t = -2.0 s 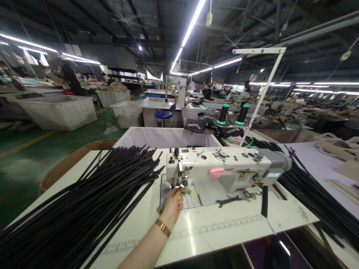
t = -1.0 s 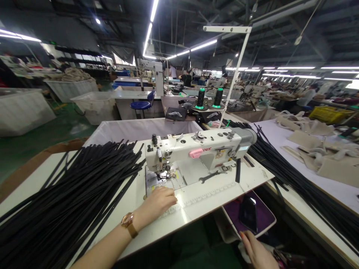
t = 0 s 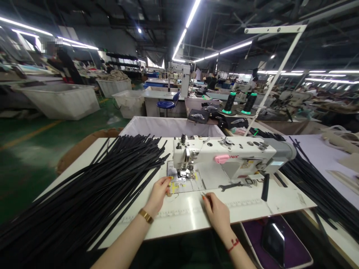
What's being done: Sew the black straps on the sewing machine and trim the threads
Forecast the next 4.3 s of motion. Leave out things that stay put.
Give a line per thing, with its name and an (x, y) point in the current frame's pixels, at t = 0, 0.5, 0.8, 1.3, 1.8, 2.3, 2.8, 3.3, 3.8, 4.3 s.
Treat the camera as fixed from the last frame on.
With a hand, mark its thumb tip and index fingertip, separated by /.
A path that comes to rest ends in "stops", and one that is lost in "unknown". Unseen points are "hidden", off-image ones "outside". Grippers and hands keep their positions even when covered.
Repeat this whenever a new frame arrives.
left hand: (172, 178)/(173, 179) (175, 173)/(178, 175) stops

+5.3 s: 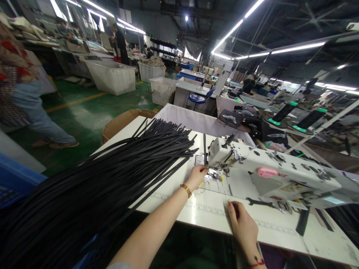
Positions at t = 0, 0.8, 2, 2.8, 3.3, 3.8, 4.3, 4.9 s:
small metal thread snips: (229, 203) (230, 203) (229, 203) (231, 203) (230, 202) (231, 198) (217, 173) (214, 171)
right hand: (230, 205)/(231, 205) (229, 205)/(231, 205) (230, 204)/(232, 205) (230, 205)/(232, 205) (230, 205)/(231, 205) (231, 200)/(228, 200) (216, 175)/(214, 172) (213, 171)/(213, 172)

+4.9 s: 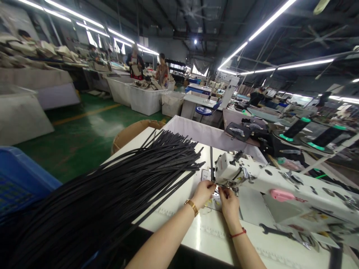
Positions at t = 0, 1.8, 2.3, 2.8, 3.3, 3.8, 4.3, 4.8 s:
small metal thread snips: (221, 189) hidden hidden (246, 224) (236, 209) (249, 215) (238, 217) (236, 216)
left hand: (214, 186)/(216, 189) (232, 218)/(230, 213) (232, 217)/(222, 214) (228, 204)/(225, 207) (230, 207)/(228, 211) (221, 198)/(220, 201) (215, 188)/(214, 190) (215, 186)/(214, 189)

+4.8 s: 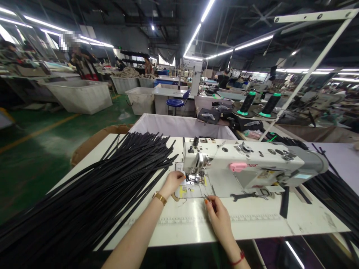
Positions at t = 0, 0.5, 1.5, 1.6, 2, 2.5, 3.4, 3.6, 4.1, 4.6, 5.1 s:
small metal thread snips: (206, 197) (205, 198) (205, 199) (206, 200) (207, 199) (207, 200) (207, 199) (207, 199) (195, 180) stops
right hand: (207, 201)/(207, 200) (206, 200)/(206, 201) (208, 202)/(207, 202) (208, 202)/(207, 202) (209, 202)/(207, 202) (209, 202)/(208, 202) (209, 203)/(208, 202) (208, 202)/(206, 199) (197, 180)/(194, 179) (195, 181)/(192, 179) (194, 183)/(193, 180)

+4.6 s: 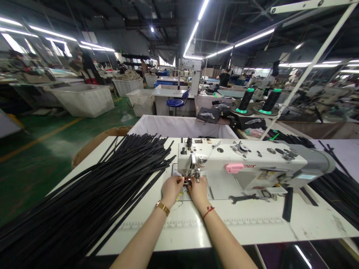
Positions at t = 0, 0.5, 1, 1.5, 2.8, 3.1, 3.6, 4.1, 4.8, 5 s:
small metal thread snips: (188, 181) (190, 180) (194, 191) (195, 191) (190, 182) (191, 181) (189, 179) (191, 180) (196, 189) (198, 189)
left hand: (183, 179)/(184, 181) (179, 179)/(180, 177) (178, 182)/(178, 177) (182, 181)/(183, 182) (184, 185)/(187, 186) (178, 179)/(181, 183) (177, 178)/(179, 183) (177, 180)/(178, 184) (171, 177)/(176, 174) (179, 174)/(184, 170)
right hand: (192, 183)/(188, 181) (190, 185)/(189, 182) (192, 191)/(189, 192) (193, 190)/(191, 191) (189, 181)/(188, 181) (192, 182)/(191, 180) (189, 179)/(190, 180) (193, 180)/(192, 178) (199, 192)/(192, 188) (200, 193)/(194, 189)

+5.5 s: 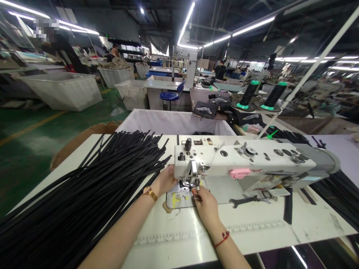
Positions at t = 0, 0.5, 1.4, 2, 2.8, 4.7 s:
small metal thread snips: (196, 195) (197, 197) (196, 197) (198, 195) (198, 193) (190, 191)
left hand: (178, 177)/(183, 176) (178, 181)/(181, 185) (179, 184)/(182, 184) (178, 182)/(179, 187) (178, 185)/(180, 185) unknown

